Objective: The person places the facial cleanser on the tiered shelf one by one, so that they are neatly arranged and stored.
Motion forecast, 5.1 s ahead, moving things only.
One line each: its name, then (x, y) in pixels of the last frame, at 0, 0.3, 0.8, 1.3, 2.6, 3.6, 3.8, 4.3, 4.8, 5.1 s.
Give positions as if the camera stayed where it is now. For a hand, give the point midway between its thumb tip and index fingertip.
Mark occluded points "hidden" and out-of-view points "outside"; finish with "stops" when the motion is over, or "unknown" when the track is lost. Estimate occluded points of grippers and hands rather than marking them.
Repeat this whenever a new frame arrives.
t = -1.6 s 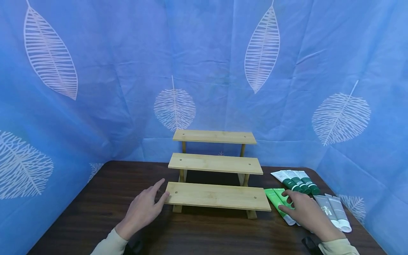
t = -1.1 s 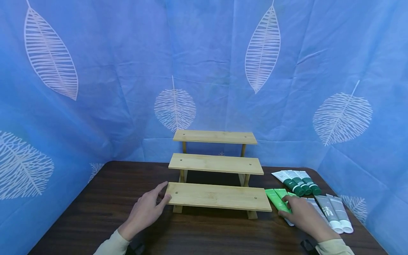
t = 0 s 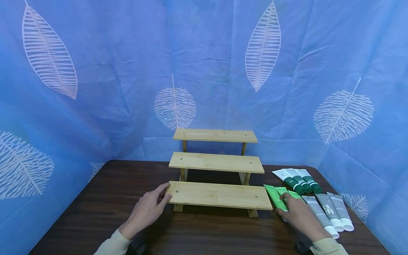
light green tube with white cap: (279, 201) (280, 189) (276, 161) (254, 145) (208, 123) (198, 121) (196, 121) stops
right hand: (284, 205) (288, 195) (281, 167) (263, 148) (213, 127) (202, 125) (201, 124) stops

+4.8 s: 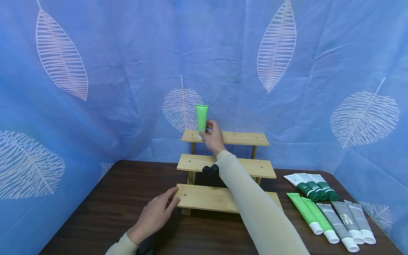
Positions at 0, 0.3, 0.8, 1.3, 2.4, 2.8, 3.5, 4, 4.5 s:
light green tube with white cap: (305, 212) (305, 212) (305, 212) (305, 212) (305, 212) (305, 212) (300, 210) (298, 210) (297, 203)
right hand: (207, 126) (207, 126) (214, 129) (236, 139) (311, 188) (312, 208) (304, 213) (302, 214) (303, 206)

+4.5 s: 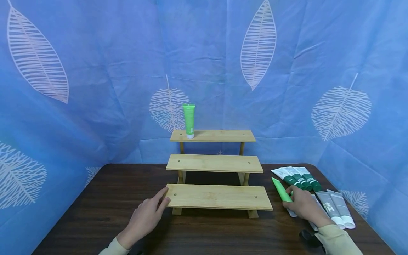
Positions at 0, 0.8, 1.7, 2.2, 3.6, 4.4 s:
light green tube with white cap: (284, 196) (268, 157) (244, 135) (228, 123) (217, 121) (216, 120)
right hand: (289, 198) (274, 158) (249, 137) (234, 126) (223, 123) (222, 123)

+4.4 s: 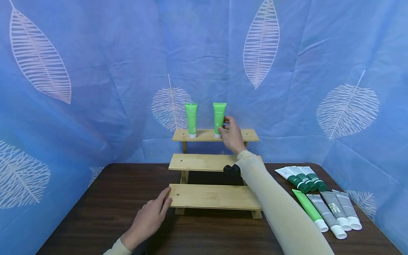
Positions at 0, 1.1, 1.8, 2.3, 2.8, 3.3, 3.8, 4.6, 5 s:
light green tube with white cap: (310, 210) (310, 210) (310, 210) (310, 210) (310, 210) (309, 210) (295, 207) (294, 205) (294, 193)
right hand: (225, 122) (251, 133) (295, 159) (311, 179) (312, 197) (308, 211) (298, 210) (297, 205) (298, 193)

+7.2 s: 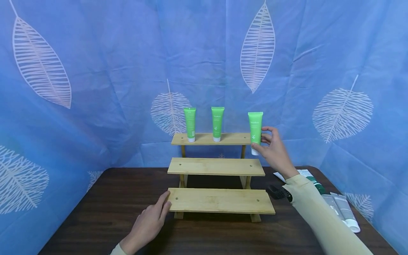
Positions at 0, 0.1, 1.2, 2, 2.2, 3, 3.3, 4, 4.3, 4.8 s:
light green tube with white cap: (256, 132) (253, 130) (240, 123) stops
white and dark green tube: (279, 176) (279, 176) (279, 176) (279, 176) (279, 176) (279, 176) (279, 176) (290, 182) (288, 181) (280, 183)
right hand: (262, 135) (260, 133) (246, 126) (248, 128) (251, 128) (281, 140) (289, 149) (299, 179) (297, 183) (286, 188)

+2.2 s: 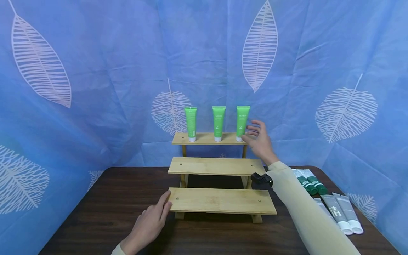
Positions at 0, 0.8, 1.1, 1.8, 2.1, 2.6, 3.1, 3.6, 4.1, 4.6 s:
white and dark green tube: (285, 179) (285, 179) (285, 179) (293, 183) (290, 183) (283, 185) (282, 186) (284, 183) (294, 168) (283, 155)
right hand: (252, 128) (284, 140) (291, 149) (301, 179) (299, 183) (288, 188) (290, 190) (290, 186) (296, 166) (281, 159)

